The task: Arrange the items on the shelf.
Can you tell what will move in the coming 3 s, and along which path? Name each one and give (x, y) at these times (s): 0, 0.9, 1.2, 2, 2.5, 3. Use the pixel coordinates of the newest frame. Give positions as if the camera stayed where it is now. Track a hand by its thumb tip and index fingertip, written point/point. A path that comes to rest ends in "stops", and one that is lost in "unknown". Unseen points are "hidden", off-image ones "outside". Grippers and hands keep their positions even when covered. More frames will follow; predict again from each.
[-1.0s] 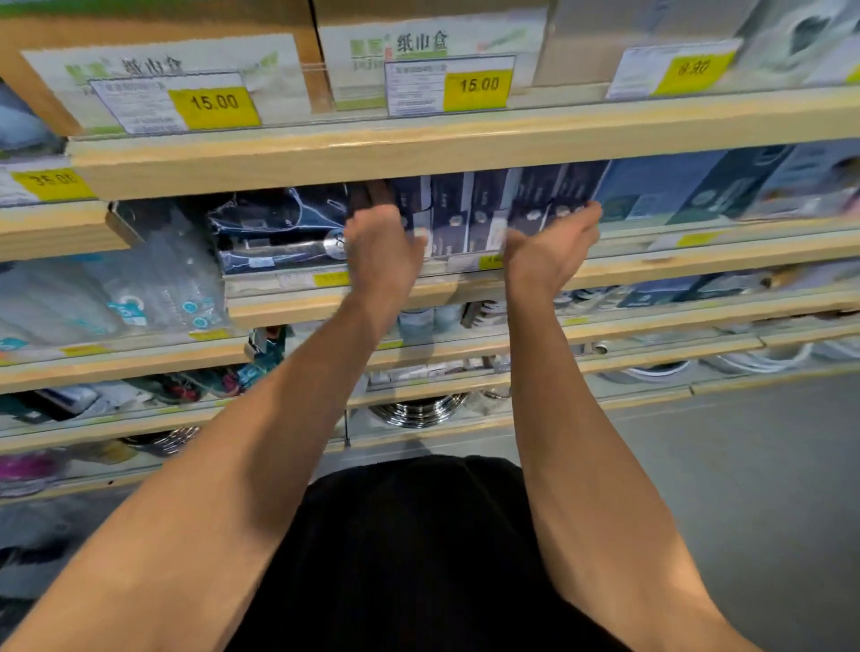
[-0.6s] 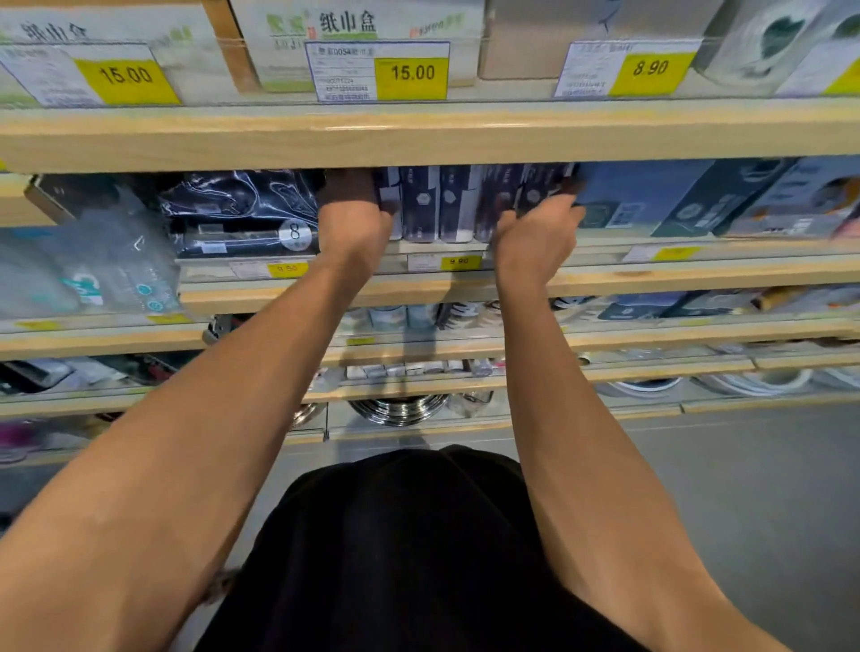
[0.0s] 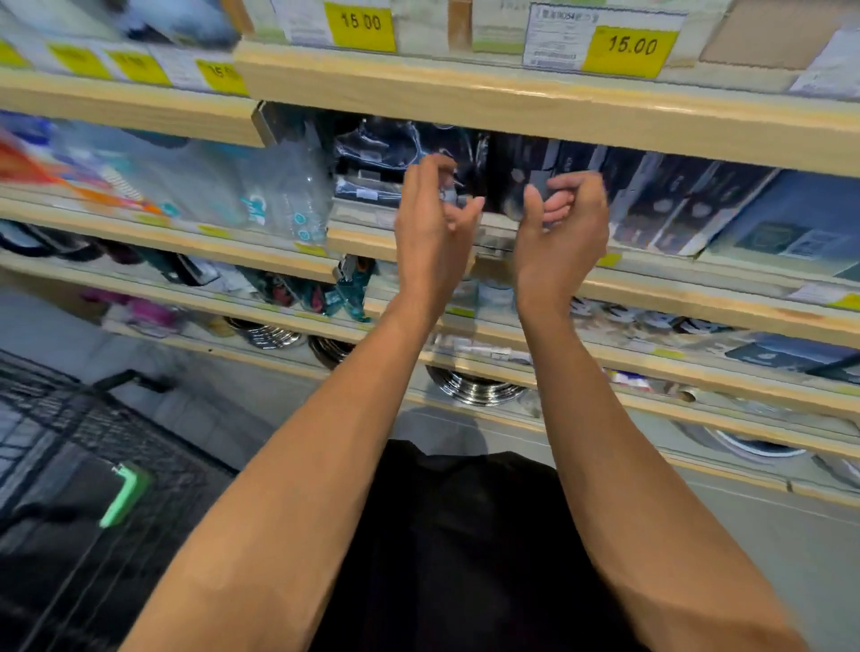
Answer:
pack of clear plastic cups: (286, 185) (266, 188) (274, 189) (268, 187) (247, 185) (247, 185)
pack of clear plastic cups: (191, 177) (191, 177) (191, 177) (191, 177) (191, 177) (220, 175)
left hand: (477, 201)/(451, 174) (256, 212)/(246, 208) (270, 221)/(251, 205) (251, 198)/(255, 206) (142, 181)/(126, 176) (137, 163)/(133, 169)
right hand: (539, 184)/(553, 194) (274, 237)/(298, 220) (303, 265)/(313, 245) (294, 256)/(305, 215) (208, 231)/(212, 200) (206, 229)/(207, 191)

